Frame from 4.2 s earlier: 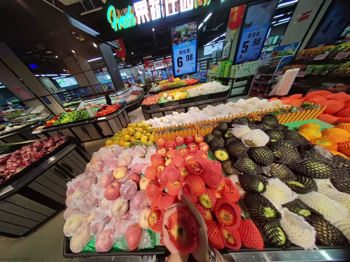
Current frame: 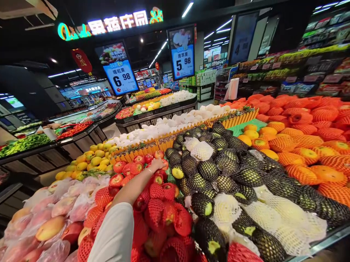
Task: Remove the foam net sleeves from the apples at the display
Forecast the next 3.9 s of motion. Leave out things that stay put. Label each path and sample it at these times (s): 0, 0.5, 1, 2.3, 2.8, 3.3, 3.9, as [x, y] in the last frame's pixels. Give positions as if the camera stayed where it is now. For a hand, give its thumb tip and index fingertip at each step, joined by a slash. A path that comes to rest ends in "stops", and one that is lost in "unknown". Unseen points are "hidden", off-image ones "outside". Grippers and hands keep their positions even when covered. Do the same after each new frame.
red apple: [164, 164] [160, 158] outside outside outside outside outside
left hand: [167, 160]/[164, 157] [166, 158]/[163, 151] outside/[123, 236] outside outside outside outside

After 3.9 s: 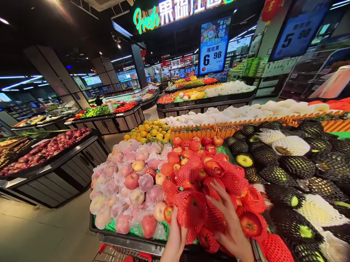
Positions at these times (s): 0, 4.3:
right hand: [212, 227]/[205, 197] [239, 228]/[224, 211]

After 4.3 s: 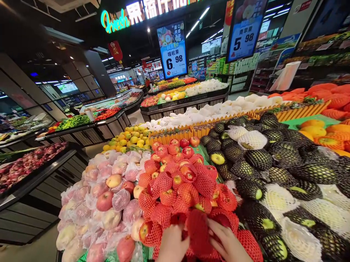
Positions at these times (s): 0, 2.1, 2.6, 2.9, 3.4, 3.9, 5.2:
red foam net sleeve: [198, 231] [195, 183] [207, 166] [206, 169] [206, 164] [211, 157] hidden
red apple: hidden hidden hidden hidden [239, 162] [302, 204] [181, 206]
right hand: [211, 236]/[197, 219] [211, 174]/[211, 168] [211, 175]/[210, 169] [210, 175]/[210, 167] [240, 169]/[241, 155] [295, 209]/[309, 195] [182, 216]/[184, 195]

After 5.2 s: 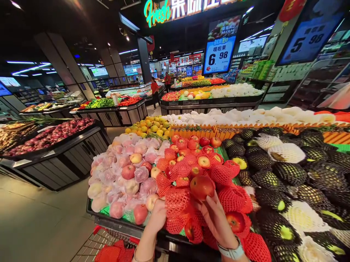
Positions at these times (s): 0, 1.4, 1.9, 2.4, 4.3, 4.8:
red foam net sleeve: hidden [172, 195] [179, 195] [182, 194] [172, 195] [174, 196]
red apple: [202, 188] [177, 194] [179, 193] [181, 194] [172, 194] [174, 194]
right hand: [205, 195]/[205, 181] [182, 210]/[188, 196] [197, 197]/[195, 199] [198, 198]/[189, 192] [185, 197]/[180, 197] [196, 200]/[193, 184]

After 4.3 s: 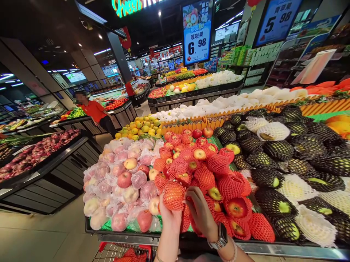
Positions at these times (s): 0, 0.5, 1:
red foam net sleeve: [173, 196] [175, 198] [189, 215]
red apple: [173, 195] [175, 196] [188, 215]
left hand: [166, 189]/[170, 186] [165, 192]/[165, 184] [172, 206]/[178, 200]
right hand: [187, 196]/[181, 198] [197, 198]/[193, 181] [199, 218]/[184, 198]

